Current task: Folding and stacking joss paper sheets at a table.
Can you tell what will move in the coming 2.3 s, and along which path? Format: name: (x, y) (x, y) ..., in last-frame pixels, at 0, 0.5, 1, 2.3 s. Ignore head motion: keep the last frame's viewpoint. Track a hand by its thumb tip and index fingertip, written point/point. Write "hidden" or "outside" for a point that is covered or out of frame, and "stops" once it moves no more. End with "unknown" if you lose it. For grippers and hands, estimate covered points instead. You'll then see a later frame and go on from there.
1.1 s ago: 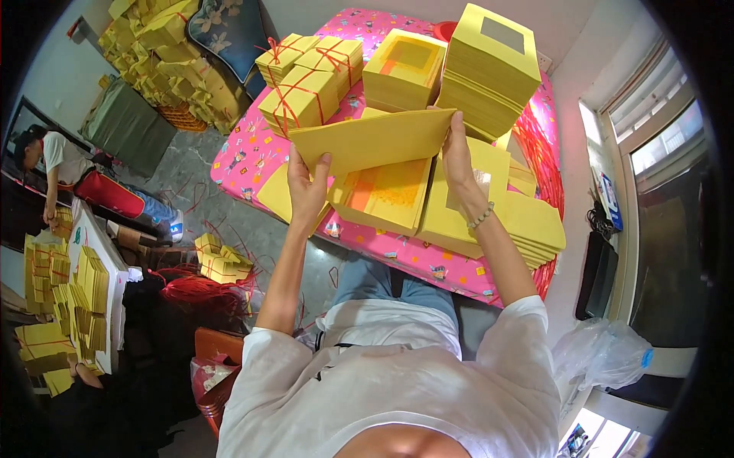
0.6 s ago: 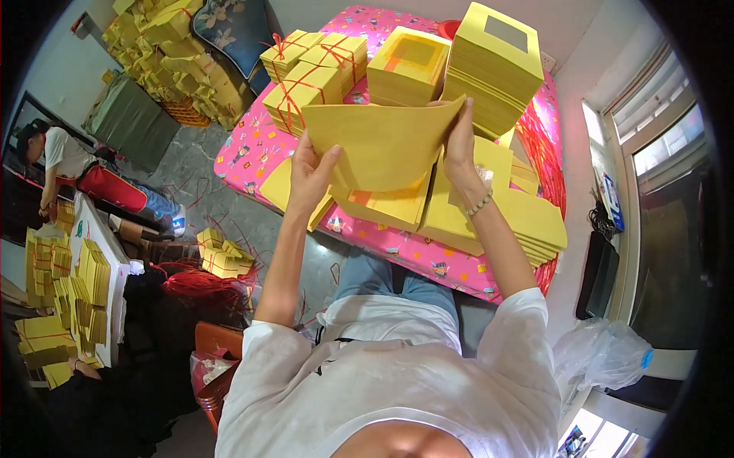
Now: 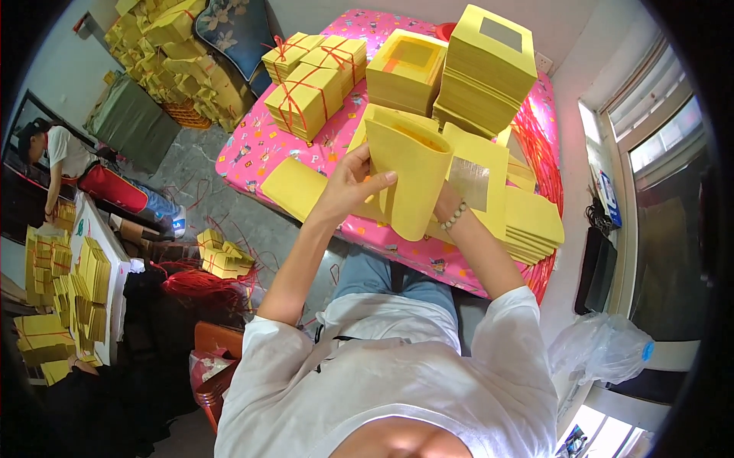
bunch of yellow joss paper sheets: (407, 172) (389, 148) (392, 143) (396, 141)
left hand: (398, 178)/(398, 145) (379, 154)/(371, 127) (379, 153)/(365, 126) (380, 143)/(379, 122)
right hand: (434, 107)/(392, 121) (421, 151)/(405, 129) (408, 160)/(411, 129) (399, 156)/(407, 129)

